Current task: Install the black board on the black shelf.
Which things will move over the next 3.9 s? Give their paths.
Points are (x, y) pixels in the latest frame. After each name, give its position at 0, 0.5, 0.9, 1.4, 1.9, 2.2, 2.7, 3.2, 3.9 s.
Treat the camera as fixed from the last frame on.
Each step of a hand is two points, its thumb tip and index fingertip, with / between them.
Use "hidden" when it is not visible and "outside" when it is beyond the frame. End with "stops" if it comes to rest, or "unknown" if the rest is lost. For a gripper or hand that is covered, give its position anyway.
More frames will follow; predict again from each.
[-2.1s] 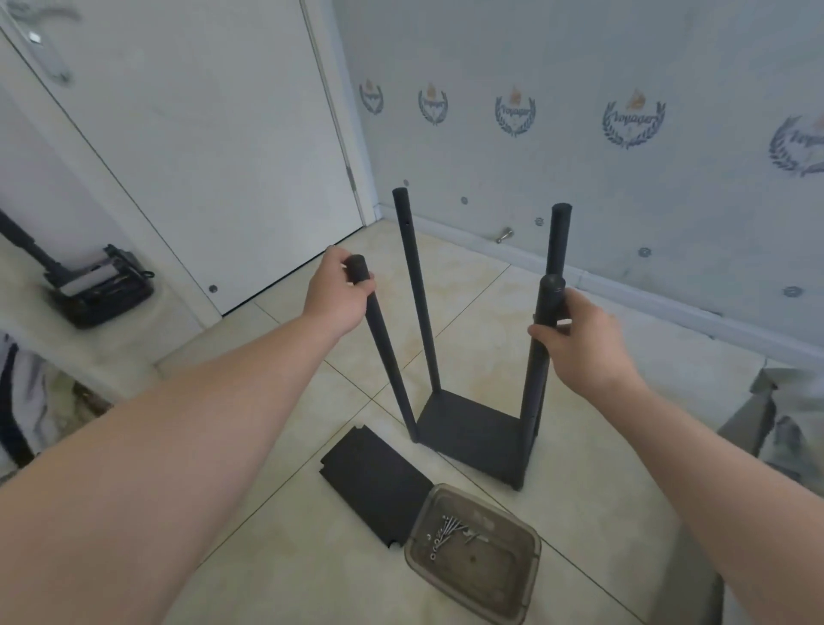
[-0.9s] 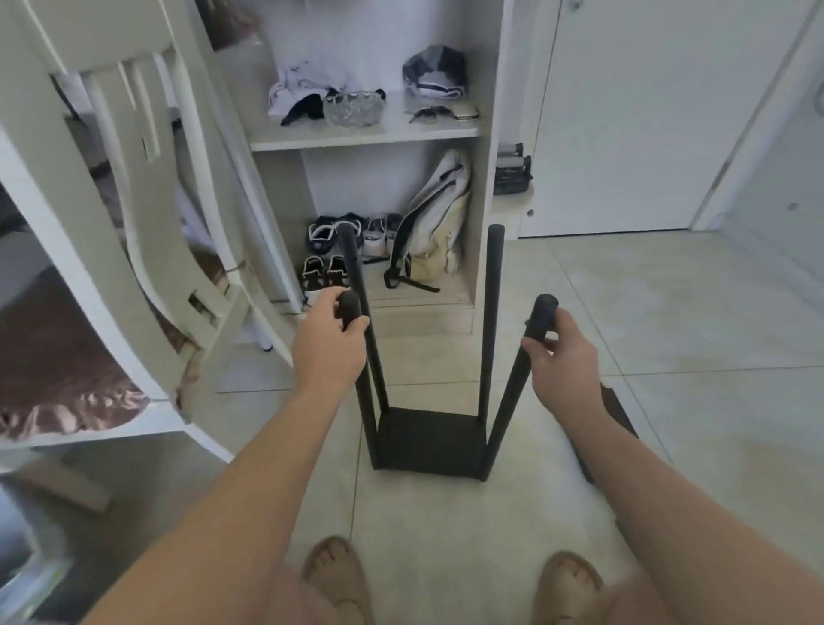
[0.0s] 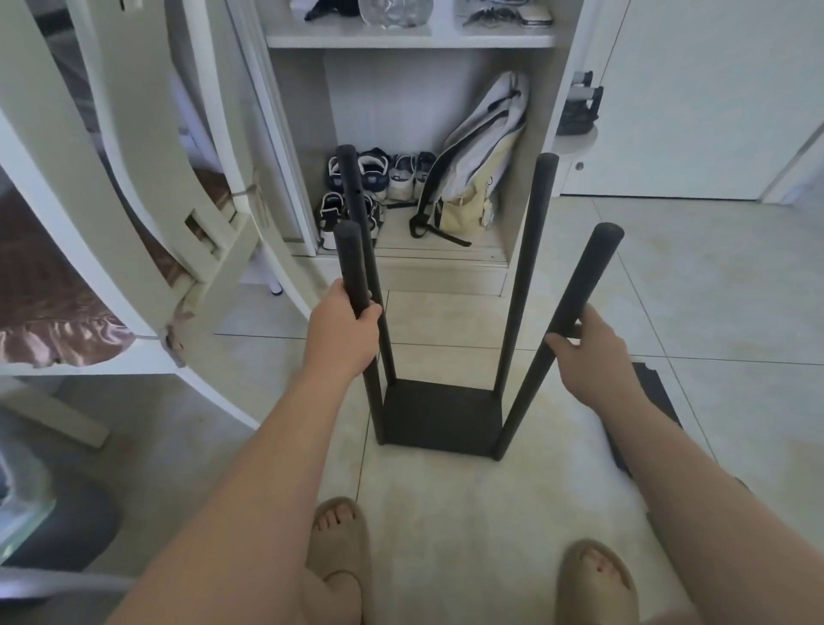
black notched board: (650, 406) (650, 406) (650, 406) (650, 406) (645, 416) (643, 416) (701, 371) outside (522, 152)
left hand: (373, 299)/(369, 291) (368, 331)/(344, 321) (494, 431)/(468, 412) (619, 479)/(595, 447) (641, 455)/(621, 443) (632, 452)/(622, 439) (664, 400)/(666, 386) (804, 359)/outside (311, 223)/(387, 160)
right hand: (552, 332)/(559, 313) (533, 339)/(543, 319) (583, 384)/(599, 339) (693, 440)/(706, 411) (685, 442)/(691, 438) (677, 437)/(689, 436) (746, 409)/(737, 414) outside (618, 199)/(588, 217)

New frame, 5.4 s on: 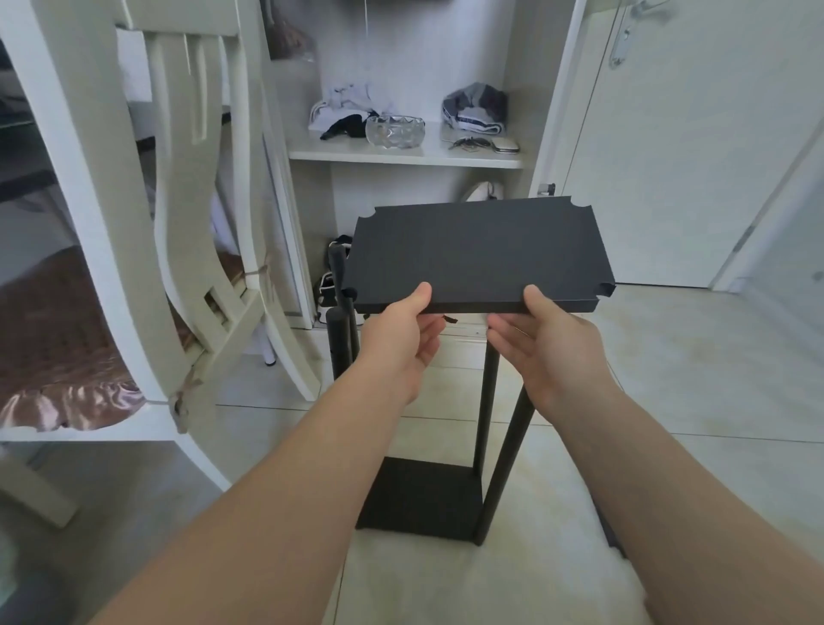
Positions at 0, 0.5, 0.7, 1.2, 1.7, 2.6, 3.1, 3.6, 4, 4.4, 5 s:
black notched board: (476, 254) (477, 276) (470, 282) (434, 288) (415, 281) (415, 283) (424, 292) (422, 306) (425, 331) (428, 328) (439, 331)
left hand: (430, 285)/(428, 296) (422, 303)/(417, 316) (420, 308)/(412, 320) (388, 314)/(379, 326) (370, 316)/(365, 324) (376, 314)/(373, 323) (384, 322)/(382, 331) (378, 339)/(374, 345) (381, 348)/(374, 354) (389, 346)/(382, 352) (405, 352)/(398, 357)
right hand: (525, 289)/(512, 297) (520, 303)/(514, 313) (515, 306)/(509, 313) (477, 309)/(474, 314) (490, 317)/(486, 331) (515, 330)/(518, 323) (542, 354)/(543, 348) (559, 357)/(557, 350) (559, 358)/(554, 354) (556, 366)/(553, 361) (557, 380)/(569, 380)

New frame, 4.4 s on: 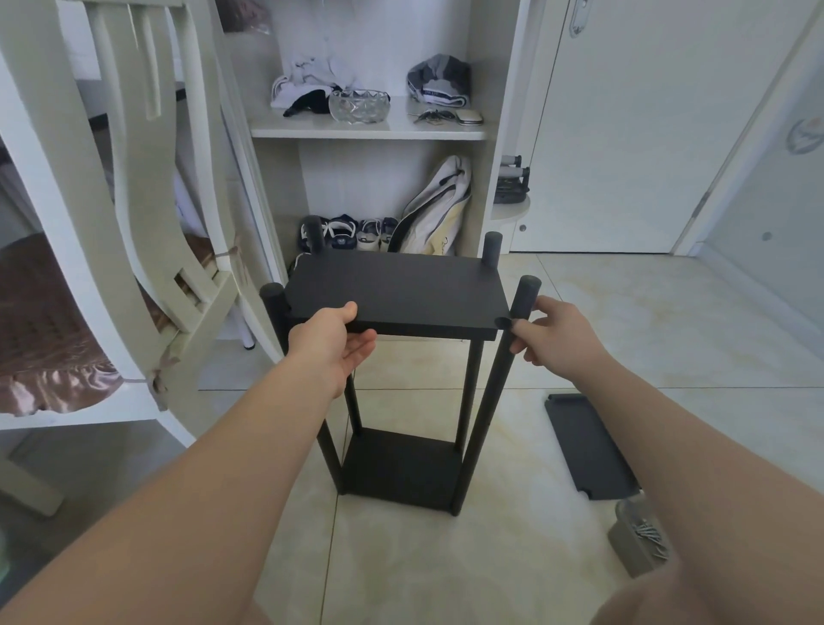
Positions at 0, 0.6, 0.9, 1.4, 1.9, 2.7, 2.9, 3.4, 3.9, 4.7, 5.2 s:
black four-post shelf frame: (404, 399) (409, 399) (409, 396) (412, 395) (411, 404) (411, 404) (411, 404) (410, 406) (414, 400) (434, 376) (452, 400)
black notched board: (394, 292) (405, 295) (403, 298) (408, 298) (417, 317) (416, 390) (416, 392) (417, 393) (419, 388) (428, 386) (446, 413)
left hand: (356, 310)/(351, 317) (373, 316)/(367, 321) (372, 320)/(366, 328) (381, 321)/(373, 330) (388, 340)/(380, 349) (385, 415)/(382, 421) (387, 418)/(382, 425) (352, 389)/(329, 389) (349, 391)/(339, 383) (420, 352)/(415, 320) (467, 383)/(465, 344)
right hand: (513, 320)/(510, 316) (513, 332)/(524, 332) (505, 329)/(510, 313) (492, 326)/(505, 337) (469, 333)/(465, 352) (452, 412)/(450, 423) (452, 415)/(449, 425) (452, 416)/(451, 424) (456, 410)/(454, 421) (516, 335)/(510, 309) (534, 383)/(527, 377)

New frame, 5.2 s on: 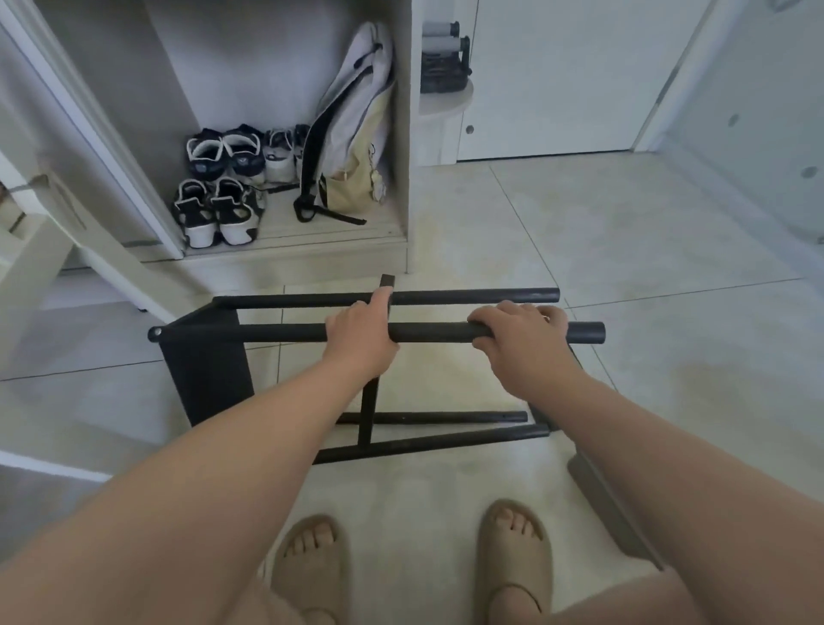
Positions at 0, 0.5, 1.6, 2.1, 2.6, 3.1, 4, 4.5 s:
black four-post shelf frame: (371, 365) (380, 370) (376, 391) (374, 391) (374, 390) (372, 388) (372, 384) (367, 372)
black notched board: (375, 374) (394, 375) (396, 386) (389, 389) (390, 387) (389, 387) (388, 382) (380, 369)
left hand: (395, 336)/(388, 285) (396, 338)/(386, 348) (396, 386)/(395, 392) (388, 386)/(391, 393) (394, 379)/(389, 393) (354, 335)/(363, 319) (390, 359)/(380, 378) (383, 347)/(377, 367)
right hand: (476, 330)/(469, 322) (489, 370)/(473, 359) (479, 411)/(476, 404) (481, 404)/(478, 405) (481, 396)/(476, 398) (465, 398)/(469, 400) (463, 390)/(466, 397) (453, 375)/(455, 387)

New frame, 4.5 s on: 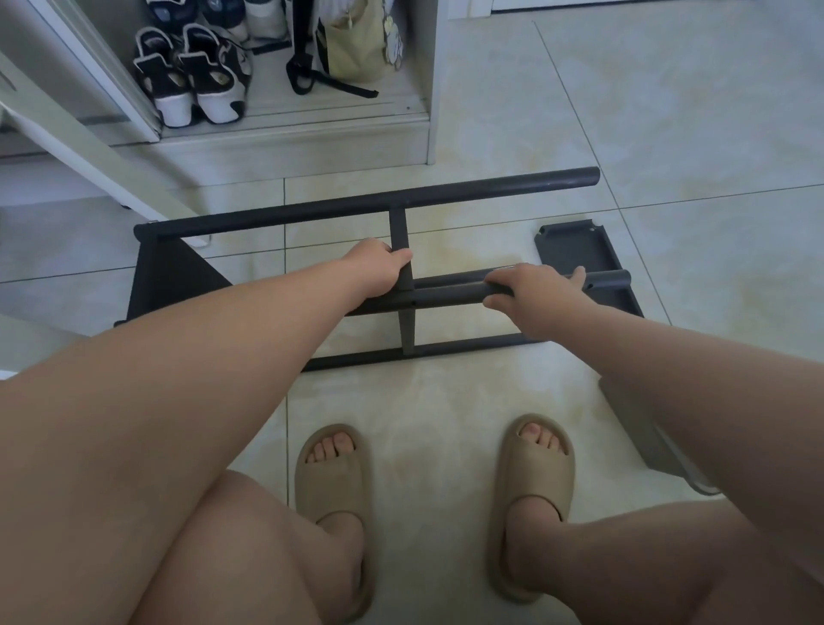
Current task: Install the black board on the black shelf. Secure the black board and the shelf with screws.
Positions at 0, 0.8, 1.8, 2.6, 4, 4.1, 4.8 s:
black four-post shelf frame: (390, 281) (386, 277) (380, 279) (367, 278) stops
translucent plastic screw box: (657, 436) (657, 436) (657, 436) (657, 436) (686, 412) (686, 414) (682, 421)
left hand: (407, 250)/(399, 274) (407, 258)/(403, 276) (395, 261)/(394, 279) (487, 250)/(483, 231) (613, 395)/(604, 402) (610, 397)/(607, 410) (612, 404)/(605, 420)
right hand: (492, 286)/(494, 299) (485, 279)/(486, 291) (479, 283)/(480, 290) (570, 320)/(566, 276) (624, 397)/(607, 377) (621, 396)/(605, 378) (631, 395)/(629, 392)

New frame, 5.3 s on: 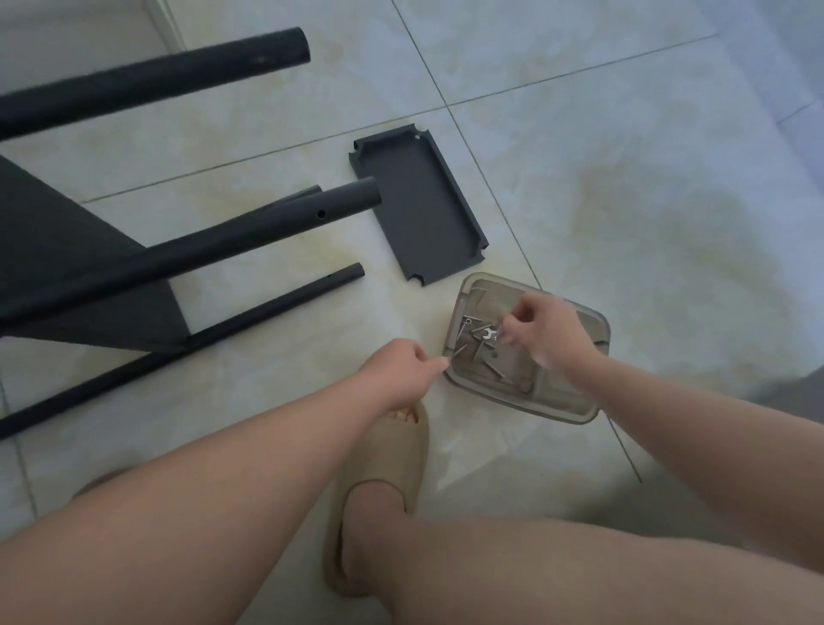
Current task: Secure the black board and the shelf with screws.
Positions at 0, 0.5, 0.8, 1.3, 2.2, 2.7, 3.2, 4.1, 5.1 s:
black four-post shelf frame: (142, 245) (142, 245) (142, 245) (181, 243) (184, 241) (186, 241) (187, 242) (184, 238) (181, 236)
black notched board: (77, 264) (77, 264) (77, 264) (84, 258) (103, 252) (107, 251) (106, 250) (102, 246) (95, 247)
translucent plastic screw box: (528, 348) (509, 362) stops
silver screw: (497, 332) (303, 270) outside outside outside outside outside hidden (17, 281)
left hand: (447, 357)/(430, 373) (232, 401)/(209, 421) outside outside outside outside outside outside/(11, 310) outside
right hand: (505, 318)/(511, 330) (286, 222)/(315, 247) outside outside outside (16, 342)/outside (16, 321)/outside outside outside/(28, 271)

